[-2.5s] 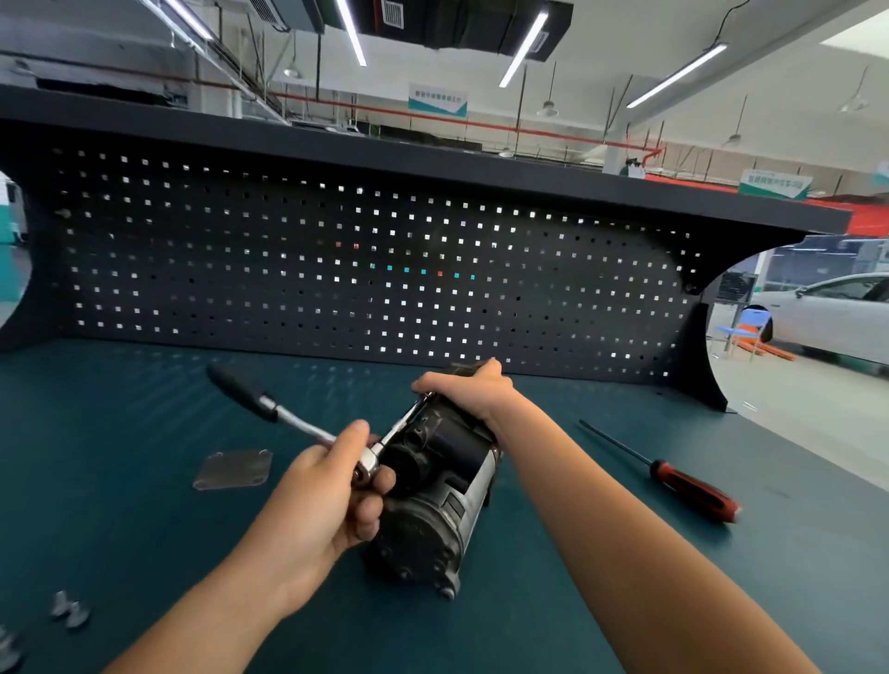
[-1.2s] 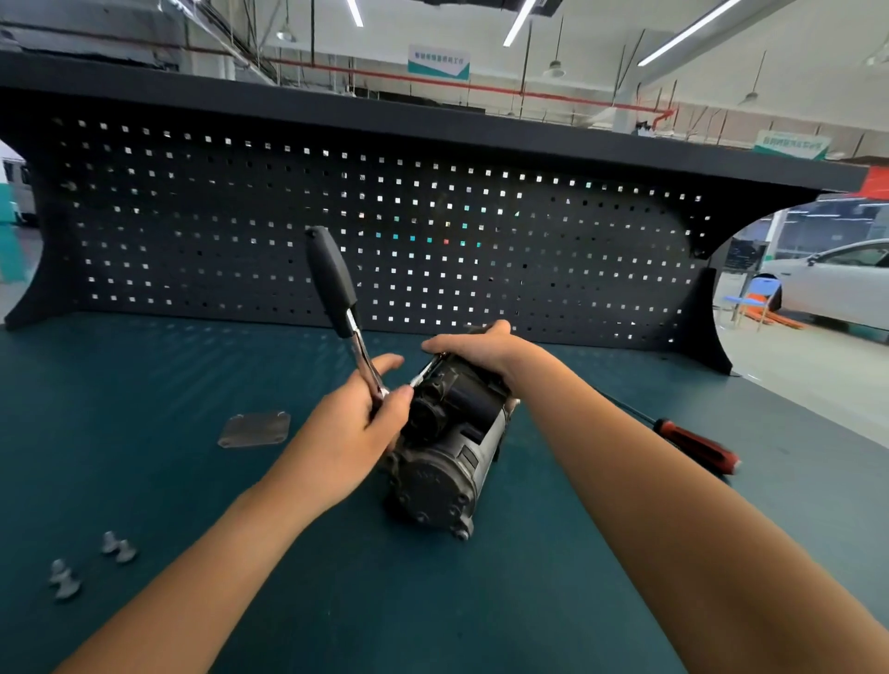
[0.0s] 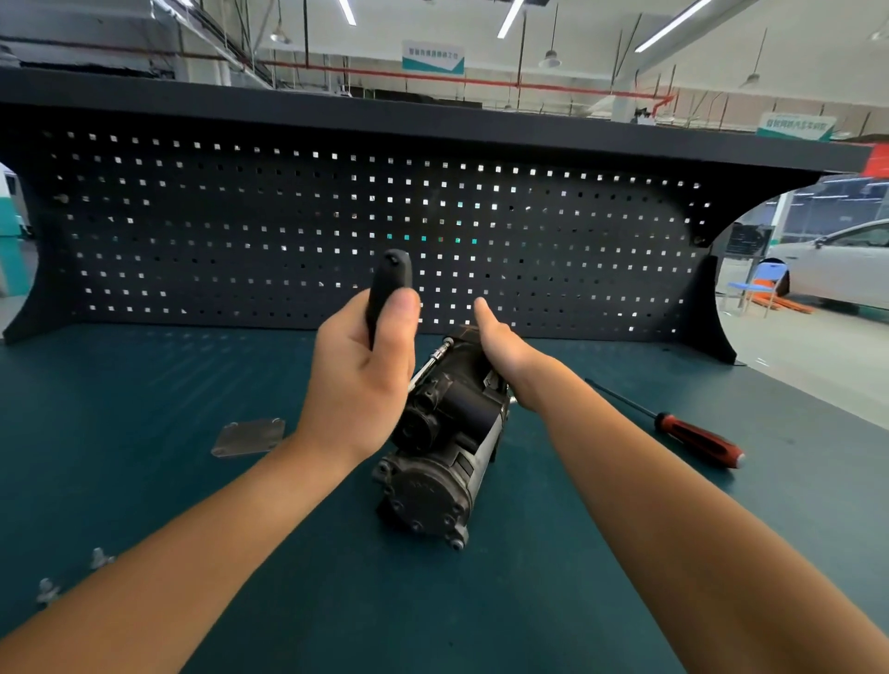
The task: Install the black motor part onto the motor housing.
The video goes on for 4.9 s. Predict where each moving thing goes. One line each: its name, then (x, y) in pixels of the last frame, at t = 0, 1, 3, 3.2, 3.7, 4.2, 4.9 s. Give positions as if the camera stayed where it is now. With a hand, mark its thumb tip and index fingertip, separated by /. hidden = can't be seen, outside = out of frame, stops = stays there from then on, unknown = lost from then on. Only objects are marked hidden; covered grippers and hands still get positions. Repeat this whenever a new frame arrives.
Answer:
ratchet wrench with black handle and extension: (390, 299) (331, 352) (225, 457) (259, 568) (231, 603) stops
black and silver compressor: (447, 442) (439, 429) (442, 412) (430, 419) (432, 409) (421, 398) (416, 386)
left hand: (414, 293)/(393, 347) (316, 256)/(339, 314) (276, 427)/(256, 456) (304, 598)/(287, 581) (403, 427)/(374, 368) (410, 364)/(379, 349) (375, 329)/(374, 322)
right hand: (474, 296)/(486, 321) (446, 436)/(454, 370) (328, 423)/(381, 341) (414, 424)/(433, 357) (511, 396)/(535, 379) (442, 391)/(473, 324) (424, 357)/(456, 318)

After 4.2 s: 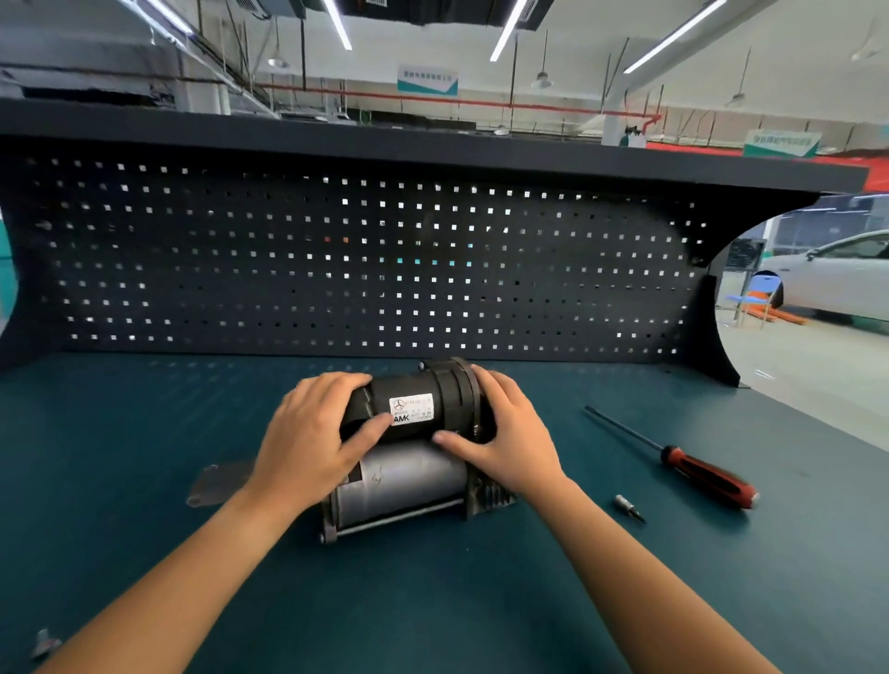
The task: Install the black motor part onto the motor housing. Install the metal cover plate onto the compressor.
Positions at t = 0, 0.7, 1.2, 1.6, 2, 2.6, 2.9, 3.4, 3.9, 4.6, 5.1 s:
black and silver compressor: (410, 447) (406, 429) (397, 417) (399, 419) (400, 423) (405, 438) (404, 440) (401, 466) stops
square metal cover plate: (219, 484) (219, 484) (219, 484) hidden hidden hidden hidden hidden (222, 496) (215, 540) (221, 527)
left hand: (398, 411)/(366, 388) (362, 366)/(362, 357) (364, 350)/(344, 346) (360, 346)/(341, 352) (364, 351)/(345, 362) (365, 378)/(348, 389) (367, 379)/(343, 389) (370, 390)/(342, 411) (247, 470)/(244, 457) (220, 548)/(200, 497) (228, 538)/(205, 471)
right hand: (434, 433)/(467, 359) (415, 395)/(450, 351) (435, 347)/(447, 374) (425, 350)/(434, 381) (425, 356)/(450, 382) (431, 381)/(454, 392) (434, 385)/(452, 397) (440, 403)/(457, 416) (479, 415)/(483, 407) (508, 483)/(532, 446) (497, 520)/(491, 478)

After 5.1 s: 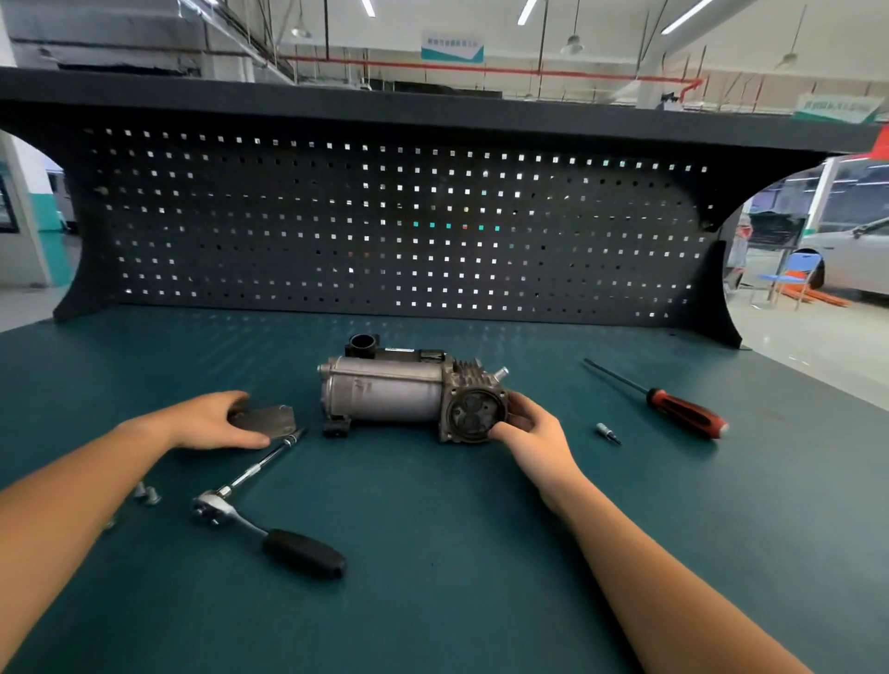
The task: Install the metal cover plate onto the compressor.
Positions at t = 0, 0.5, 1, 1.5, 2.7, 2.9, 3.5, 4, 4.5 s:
square metal cover plate: (264, 421) (226, 365) (466, 418) (451, 427) (450, 426) (451, 427) (450, 426) (450, 430) (454, 422)
small silver bolt: (105, 521) (105, 521) (105, 521) (105, 521) (196, 434) (235, 430) (335, 421) (404, 415) (425, 406)
small silver bolt: hidden (99, 510) (99, 510) (99, 510) (185, 430) (249, 441) (399, 467) stops
left hand: (268, 441)/(248, 392) (246, 385)/(205, 356) (441, 465)/(439, 392) (420, 411)/(411, 356) (226, 441)/(230, 437) (391, 445)/(393, 447) (392, 448)/(388, 454) (406, 420)/(421, 401) (424, 412)/(425, 411)
right hand: (488, 430)/(485, 398) (503, 393)/(498, 393) (446, 443)/(478, 369) (455, 434)/(472, 372) (464, 428)/(479, 380) (463, 427)/(476, 377) (472, 431)/(477, 378) (472, 423)/(480, 412) (476, 404)/(482, 393)

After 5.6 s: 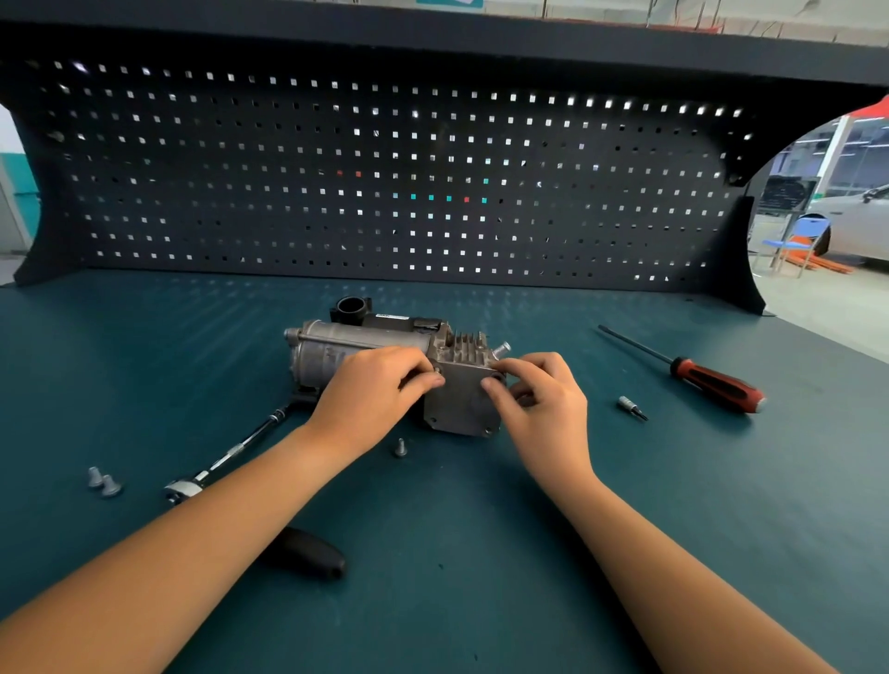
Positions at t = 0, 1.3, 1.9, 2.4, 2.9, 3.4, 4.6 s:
square metal cover plate: (463, 399) (461, 400) (460, 398) (461, 399) (461, 398) (461, 396) (479, 407)
small silver bolt: (400, 447) (400, 447) (407, 453) (423, 442) (428, 438) (429, 436) (496, 385)
left hand: (439, 372)/(433, 376) (440, 369)/(425, 381) (410, 461)/(411, 455) (424, 448)/(421, 445) (430, 440)/(427, 439) (433, 436)/(430, 436) (492, 379)/(495, 371)
right hand: (486, 377)/(490, 361) (472, 395)/(510, 339) (476, 392)/(505, 382) (475, 392)/(497, 351) (477, 383)/(510, 412) (480, 382)/(510, 406) (485, 382)/(514, 408)

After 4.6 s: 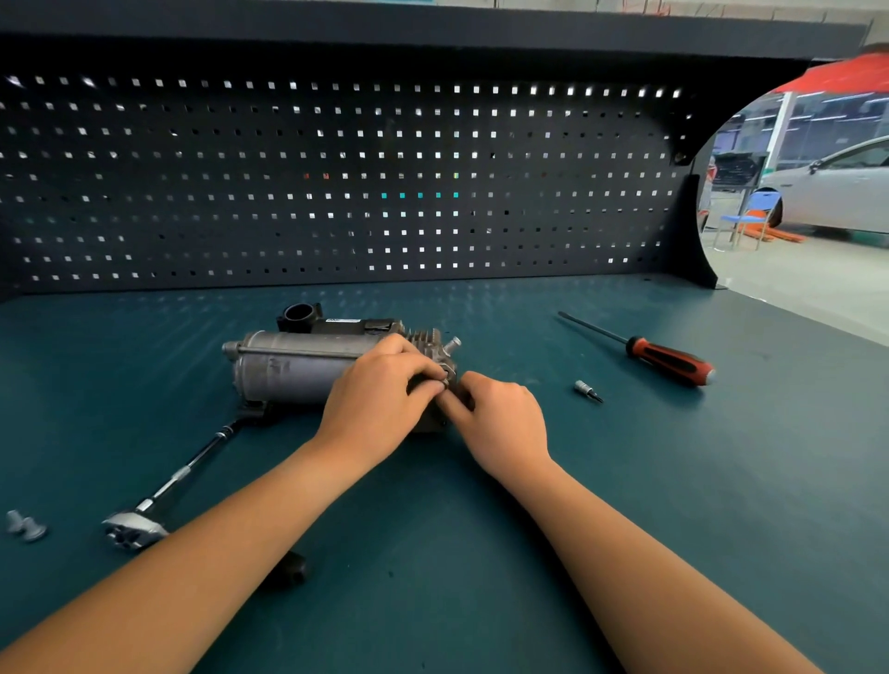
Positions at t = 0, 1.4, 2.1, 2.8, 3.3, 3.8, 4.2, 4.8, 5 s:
ratchet wrench with black handle and extension: (150, 531) (150, 531) (150, 531) (253, 551) (242, 454) (152, 470) (49, 454) (208, 490) (215, 492)
square metal cover plate: (433, 406) (428, 407) (423, 405) (400, 397) stops
left hand: (441, 376)/(445, 367) (443, 363)/(434, 346) (436, 363)/(429, 331) (274, 606)/(316, 522) (285, 431)/(292, 430) (159, 315)/(131, 380) outside/(80, 332) (113, 340)/(101, 410) (120, 343)/(106, 417)
right hand: (436, 380)/(467, 403) (451, 374)/(444, 353) (450, 376)/(443, 355) (448, 379)/(445, 355) (445, 378)/(448, 359) (444, 356)/(457, 338) (276, 436)/(259, 469) (360, 390)/(339, 390) (356, 386)/(335, 393)

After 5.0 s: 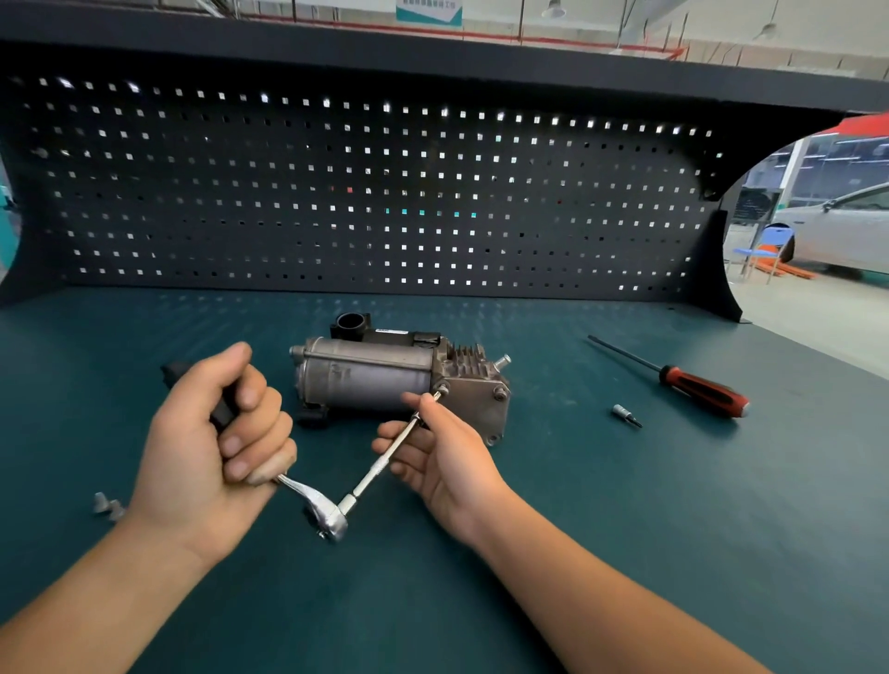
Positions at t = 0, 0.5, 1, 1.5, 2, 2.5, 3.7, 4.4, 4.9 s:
ratchet wrench with black handle and extension: (296, 488) (302, 485) (307, 486) (316, 485) (330, 490) (369, 475) (392, 495) (339, 477) (418, 505)
left hand: (244, 344)/(236, 412) (241, 344)/(239, 408) (237, 342)/(245, 408) (217, 336)/(247, 403) (299, 330)/(289, 420) (343, 289)/(335, 383) (404, 353)/(408, 417) (428, 449)/(454, 450) (445, 470)/(457, 458)
right hand: (417, 396)/(398, 402) (422, 396)/(403, 402) (423, 396)/(405, 405) (422, 393)/(404, 402) (422, 392)/(404, 398) (435, 400)/(406, 405) (416, 398)/(411, 426) (428, 389)/(404, 416) (410, 393)/(446, 455)

